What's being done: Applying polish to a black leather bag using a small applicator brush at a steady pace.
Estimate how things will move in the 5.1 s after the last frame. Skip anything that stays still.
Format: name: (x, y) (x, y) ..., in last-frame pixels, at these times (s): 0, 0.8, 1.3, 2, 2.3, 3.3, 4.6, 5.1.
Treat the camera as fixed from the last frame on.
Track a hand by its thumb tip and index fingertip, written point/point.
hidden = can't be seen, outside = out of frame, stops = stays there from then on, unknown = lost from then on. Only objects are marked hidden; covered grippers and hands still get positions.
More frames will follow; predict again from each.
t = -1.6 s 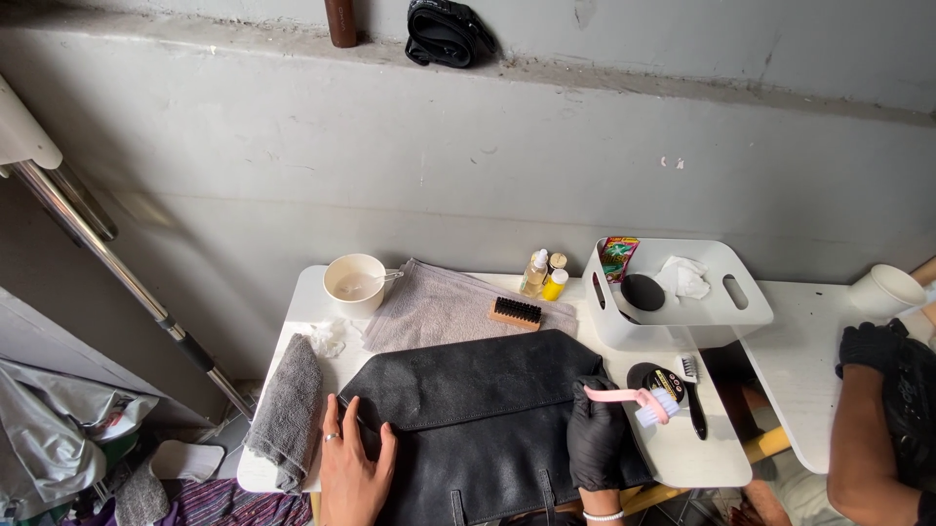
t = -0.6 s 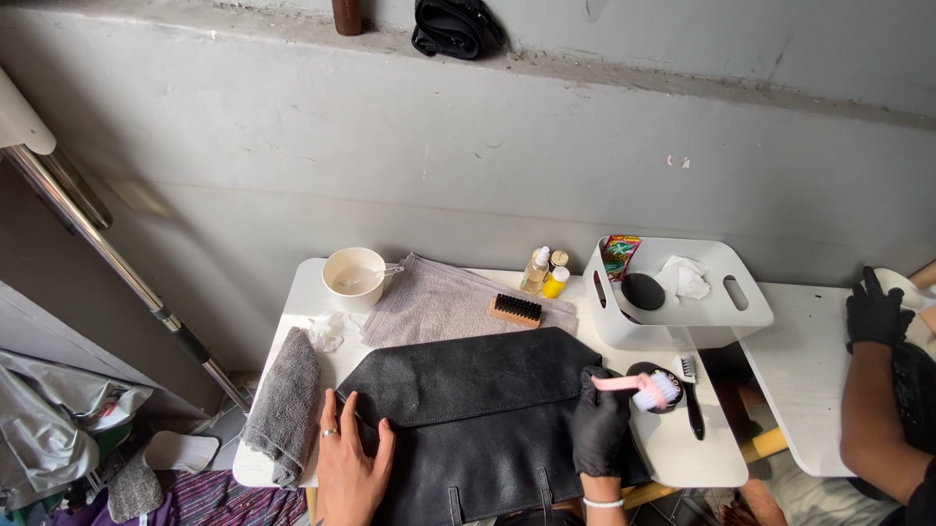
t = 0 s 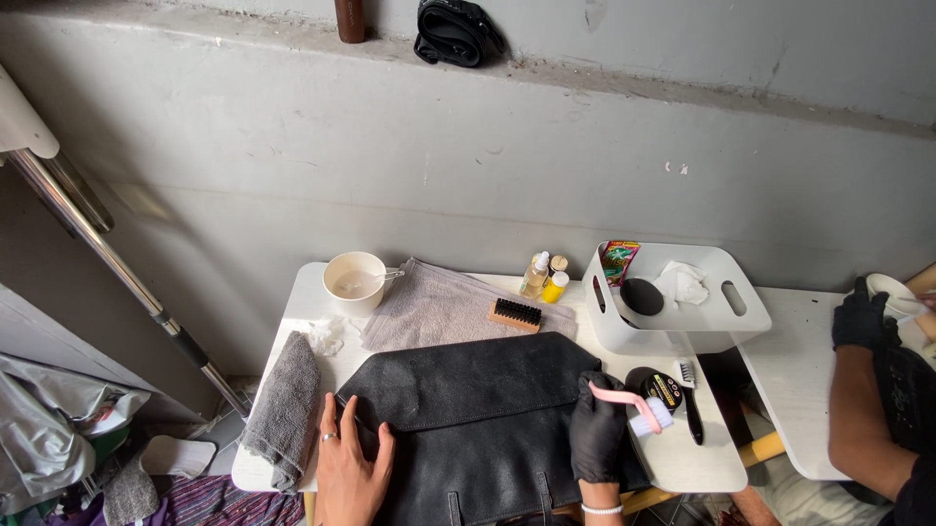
pink applicator brush: (633, 400) (632, 394) (574, 428) (489, 417) (525, 427) (477, 405) (515, 401) (502, 396)
right hand: (583, 383)/(584, 376) (579, 382)/(580, 377) (539, 407)/(539, 399) (429, 420)/(422, 417) (463, 416)/(458, 412) (413, 421)/(411, 416) (446, 416)/(442, 415) (435, 420)/(431, 418)

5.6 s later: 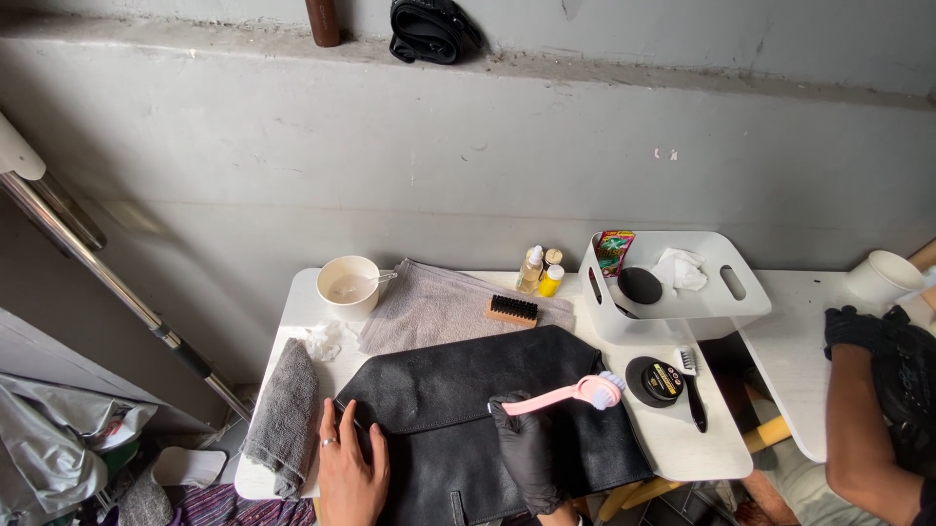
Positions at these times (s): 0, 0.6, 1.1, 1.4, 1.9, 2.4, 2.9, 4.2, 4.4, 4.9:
pink applicator brush: (557, 396) (560, 398) (555, 401) (591, 397) (556, 400) (576, 392) (536, 391) (537, 395) (544, 388) (552, 395)
right hand: (491, 405)/(487, 403) (490, 409)/(486, 409) (486, 412)/(481, 413) (521, 404)/(517, 400) (484, 413)/(478, 411) (533, 428)/(529, 411) (554, 433)/(554, 414) (560, 427)/(558, 404) (563, 425)/(560, 402) (579, 432)/(577, 406)

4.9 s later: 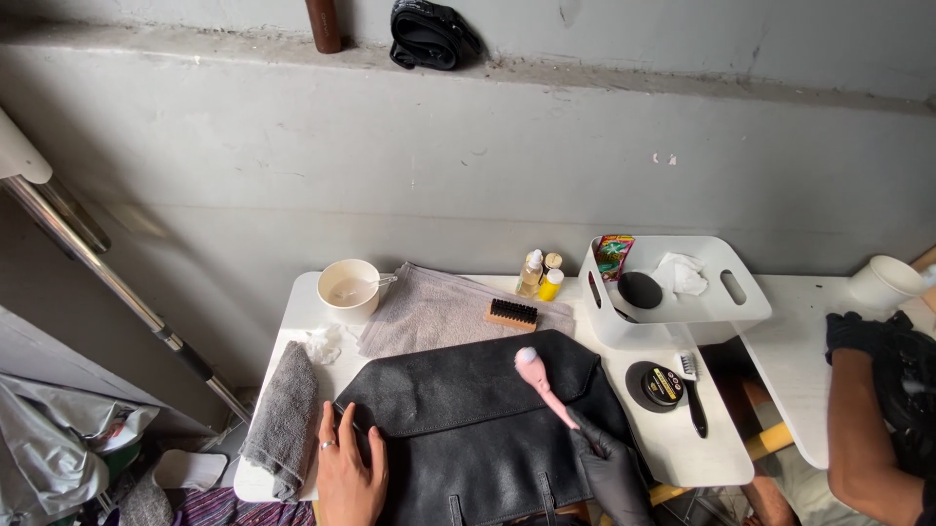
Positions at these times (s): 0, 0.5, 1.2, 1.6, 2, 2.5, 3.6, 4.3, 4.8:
pink applicator brush: (550, 397) (564, 403) (583, 415) (592, 408) (579, 389) (547, 394) (516, 403) (486, 411) (457, 413)
right hand: (577, 435)/(576, 408) (593, 436)/(591, 413) (616, 462)/(612, 429) (613, 452)/(615, 427) (593, 430)/(594, 405) (572, 427)/(569, 404) (540, 434)/(537, 412) (511, 445)/(507, 425) (479, 456)/(474, 436)

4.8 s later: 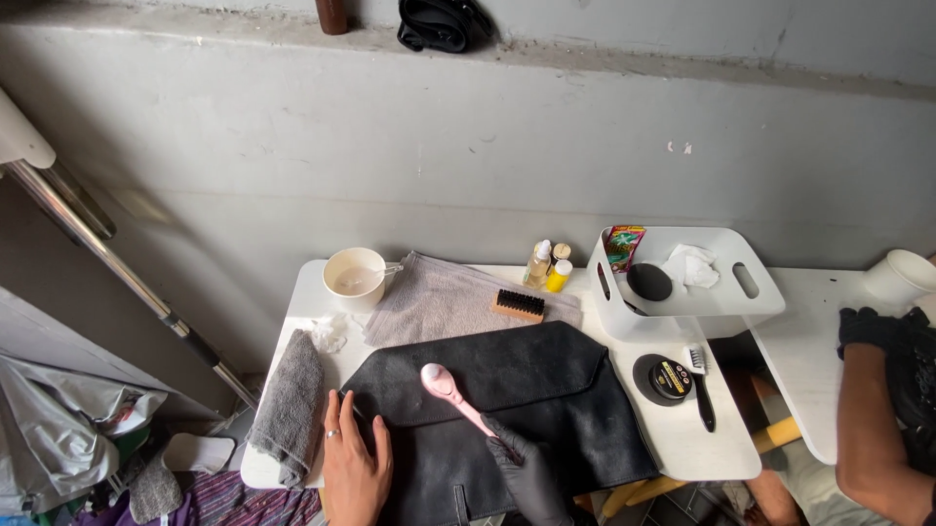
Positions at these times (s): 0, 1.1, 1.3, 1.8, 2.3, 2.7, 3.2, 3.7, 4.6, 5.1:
pink applicator brush: (464, 406) (416, 434) (413, 434) (405, 418) (399, 435) (393, 434) (410, 422) (417, 446) (464, 430) (468, 446)
left hand: (380, 423)/(349, 394) (375, 424)/(345, 395) (375, 424)/(344, 395) (374, 426)/(324, 396) (374, 426)/(322, 396) (375, 427)/(326, 396) (378, 425)/(330, 395) (381, 425)/(337, 394) (384, 425)/(352, 395) (386, 424)/(356, 396)
right hand: (485, 449)/(480, 430) (446, 453)/(437, 433) (440, 454)/(432, 432) (429, 452)/(421, 431) (431, 451)/(422, 431) (422, 448)/(414, 428) (435, 450)/(426, 431) (451, 461)/(444, 439) (484, 464)/(479, 442) (500, 466)/(491, 448)

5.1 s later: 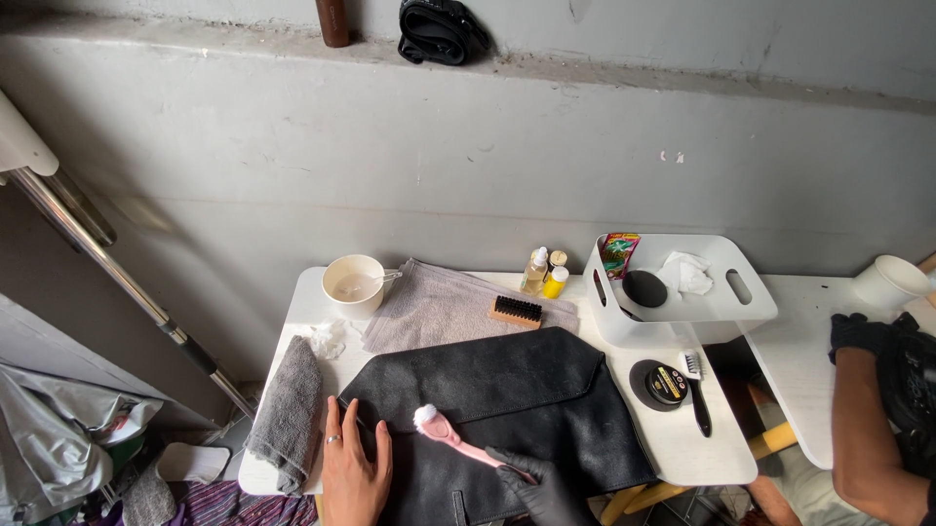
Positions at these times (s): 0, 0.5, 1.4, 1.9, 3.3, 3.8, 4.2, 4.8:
pink applicator brush: (467, 449) (525, 418) (533, 446) (576, 442) (537, 418) (516, 409) (473, 423) (487, 394)
right hand: (499, 469)/(490, 450) (539, 462)/(548, 440) (555, 483)/(562, 460) (585, 484)/(594, 461) (555, 453)/(560, 427) (541, 437)/(542, 420) (505, 447)/(499, 429) (504, 435)/(501, 439)

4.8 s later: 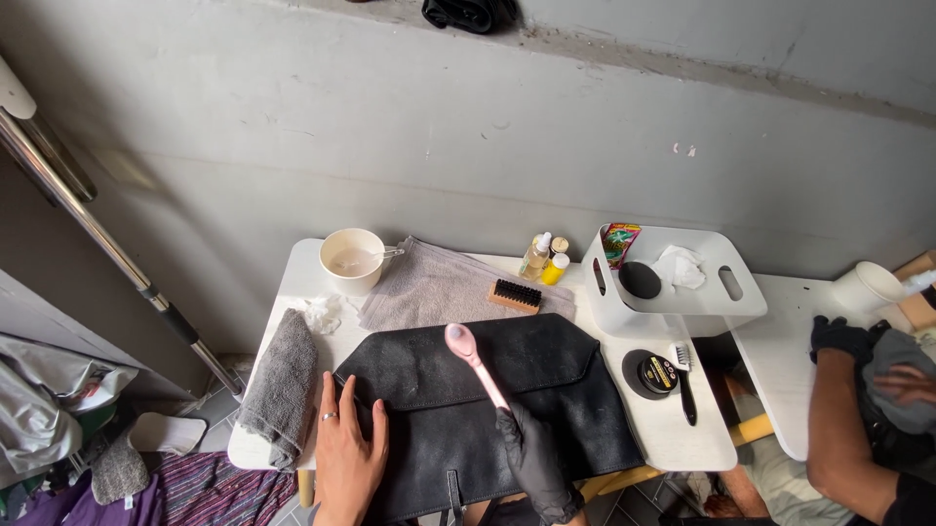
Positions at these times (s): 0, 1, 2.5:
pink applicator brush: (484, 377) (440, 390) (448, 393)
right hand: (501, 418)/(496, 422) (471, 415)/(459, 393) (478, 416)/(471, 398)

